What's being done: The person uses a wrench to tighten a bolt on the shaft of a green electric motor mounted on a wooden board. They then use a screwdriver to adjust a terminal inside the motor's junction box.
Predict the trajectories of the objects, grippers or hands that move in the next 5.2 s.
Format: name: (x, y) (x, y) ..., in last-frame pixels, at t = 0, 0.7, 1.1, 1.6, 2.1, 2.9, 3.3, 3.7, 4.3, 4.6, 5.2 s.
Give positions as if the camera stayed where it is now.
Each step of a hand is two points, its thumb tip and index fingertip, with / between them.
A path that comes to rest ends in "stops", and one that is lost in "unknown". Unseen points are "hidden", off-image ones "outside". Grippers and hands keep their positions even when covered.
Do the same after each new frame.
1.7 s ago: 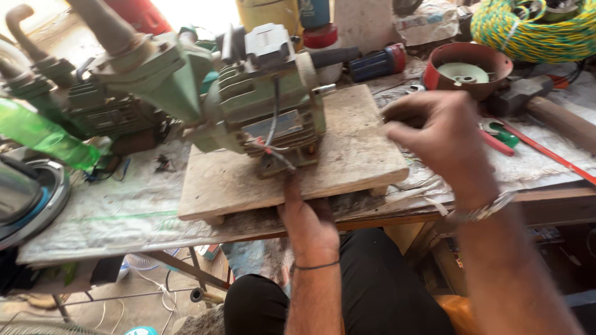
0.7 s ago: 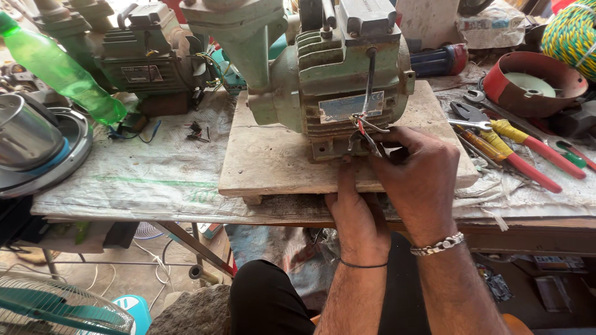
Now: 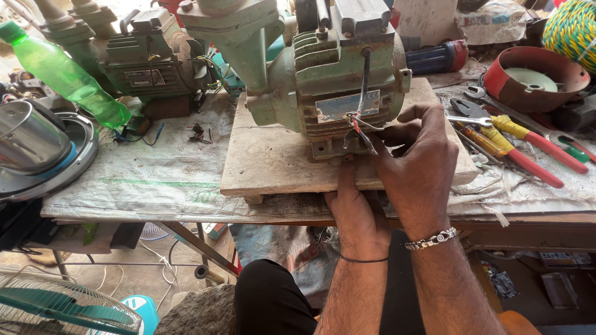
right hand: (368, 136)/(404, 116) (361, 132)/(408, 105) (362, 130)/(418, 109) (380, 154)/(425, 104) (358, 132)/(417, 92) (359, 124)/(414, 96) (360, 132)/(407, 104) (363, 153)/(377, 142) (359, 128)/(411, 105) (350, 124)/(411, 99) (352, 126)/(408, 102)

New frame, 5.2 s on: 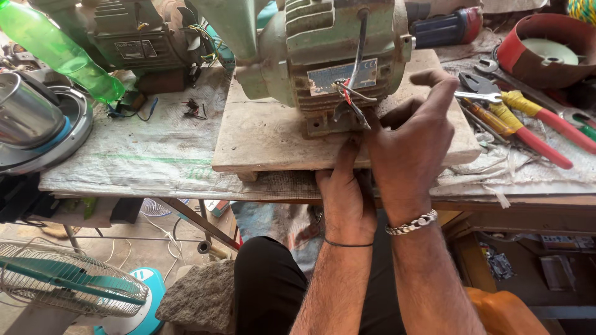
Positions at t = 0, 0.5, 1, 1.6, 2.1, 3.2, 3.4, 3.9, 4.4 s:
left hand: (354, 141)/(348, 126) (353, 142)/(346, 126) (351, 143)/(348, 130) (349, 148)/(352, 136) (347, 154)/(349, 141) (347, 161)/(342, 150) (348, 163)/(341, 152) (349, 162)/(340, 149) (348, 161)/(346, 149)
right hand: (352, 101)/(414, 75) (359, 103)/(417, 76) (360, 107)/(415, 88) (360, 114)/(411, 85) (364, 113)/(409, 88) (354, 130)/(400, 103) (353, 129)/(400, 103) (353, 125)/(405, 97) (354, 128)/(399, 103)

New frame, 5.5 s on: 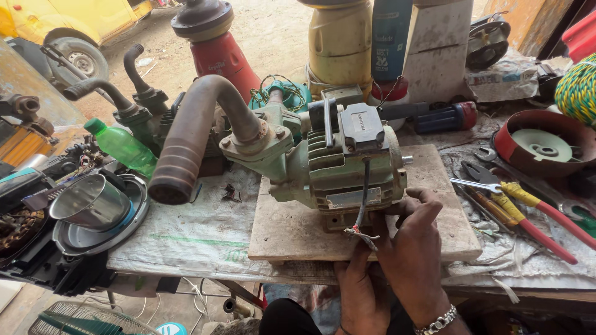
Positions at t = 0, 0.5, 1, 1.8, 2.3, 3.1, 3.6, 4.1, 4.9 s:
small silver wrench: (476, 184) (476, 184) (476, 184) (476, 184) (476, 184) (456, 122) (395, 92) (388, 88) (392, 94)
left hand: (365, 241)/(358, 225) (366, 241)/(363, 223) (364, 243)/(359, 226) (373, 103)/(329, 76) (353, 88)/(322, 90) (381, 107)/(374, 111) (380, 107)/(373, 107) (384, 118)/(383, 124) (384, 126)/(373, 129)
right hand: (372, 210)/(415, 186) (370, 216)/(409, 198) (371, 210)/(414, 189) (396, 163)/(397, 158) (391, 166)/(392, 161) (447, 128)/(451, 119) (383, 73)/(384, 72) (373, 76)/(371, 76) (374, 58)/(364, 71)

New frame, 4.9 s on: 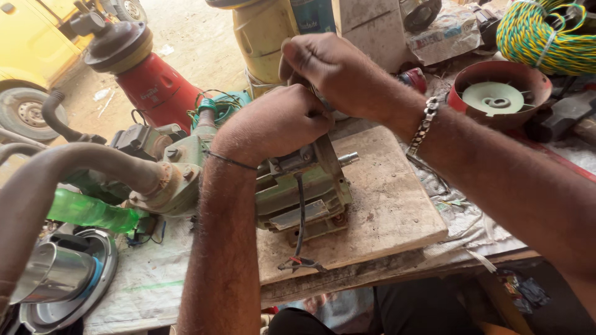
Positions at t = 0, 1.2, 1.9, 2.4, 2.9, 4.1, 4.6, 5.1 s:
small silver wrench: (315, 93) hidden hidden hidden hidden (347, 139) (349, 145) (343, 137)
left hand: (324, 123)/(316, 127) (314, 130)/(313, 116) (323, 128)/(325, 120) (324, 130)/(318, 127) (315, 107)/(314, 112) (323, 124)/(328, 126) (321, 123)/(333, 116) (319, 122)/(332, 114)
right hand: (291, 56)/(288, 70) (298, 46)/(284, 73) (316, 59)/(312, 88) (327, 66)/(322, 94) (341, 84)/(330, 114) (369, 154)/(363, 143) (369, 172)/(366, 164) (362, 169)/(357, 149)

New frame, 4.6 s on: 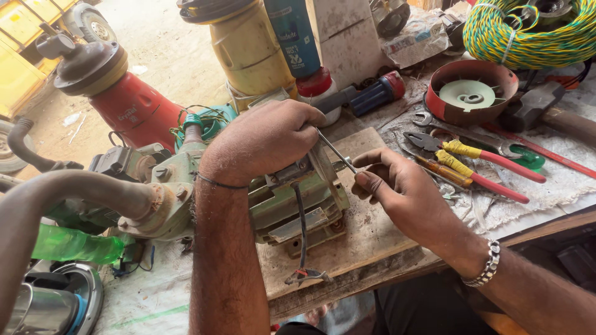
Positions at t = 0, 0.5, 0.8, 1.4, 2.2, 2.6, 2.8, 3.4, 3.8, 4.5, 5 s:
small silver wrench: (338, 153) (332, 146) (345, 133) (322, 98) hidden hidden hidden hidden (315, 113) (360, 217) (366, 217)
left hand: (309, 133)/(319, 126) (306, 132)/(318, 124) (307, 128)/(316, 119) (301, 122)/(312, 118) (301, 127)/(315, 126) (302, 126)/(315, 126) (301, 125)/(313, 125) (302, 119)/(300, 112) (309, 118)/(299, 117) (307, 130)/(313, 130) (309, 133)/(316, 130)
right hand: (360, 177)/(355, 169) (353, 175)/(347, 156) (372, 142)/(371, 134) (325, 65)/(317, 58) (286, 111)/(281, 109) (290, 114)/(289, 119) (293, 111)/(290, 116) (281, 105)/(282, 81) (310, 87)/(306, 94) (357, 208)/(352, 184) (392, 287)/(378, 255)

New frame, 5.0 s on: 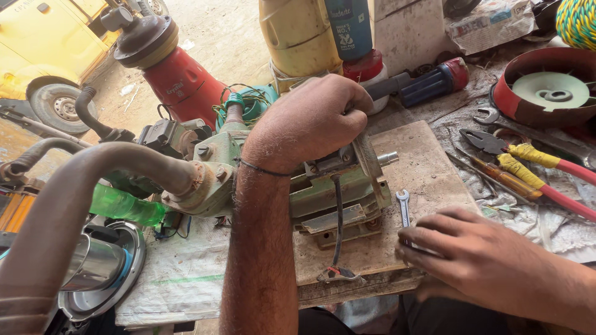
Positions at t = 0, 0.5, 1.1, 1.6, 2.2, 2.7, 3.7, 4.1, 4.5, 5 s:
small silver wrench: (405, 214) (422, 102) (379, 105) (380, 106) hidden hidden (389, 99) (482, 88) hidden hidden
red and yellow handled pliers: (526, 164) (526, 164) (526, 164) (526, 164) (526, 164) (526, 164) (526, 164) (526, 164) (521, 158) (521, 136)
amber handled screwdriver: (508, 180) (508, 180) (508, 180) (508, 180) (508, 180) (508, 180) (508, 180) (508, 180) (508, 180) (522, 154)
left hand: (356, 118)/(363, 115) (351, 114)/(360, 115) (350, 101)/(360, 104) (350, 102)/(363, 104) (351, 100)/(364, 104) (348, 103)/(363, 105) (348, 104)/(360, 104) (348, 105)/(362, 105) (344, 105)/(360, 106) (343, 104)/(358, 105)
right hand: (426, 291)/(414, 256) (421, 68)/(414, 70) (361, 118)/(356, 115) (365, 121)/(361, 112) (365, 112)/(364, 118) (365, 115)/(362, 113) (363, 122)/(363, 114) (452, 116)/(458, 109) (514, 186)/(518, 170) (515, 163)/(524, 144)

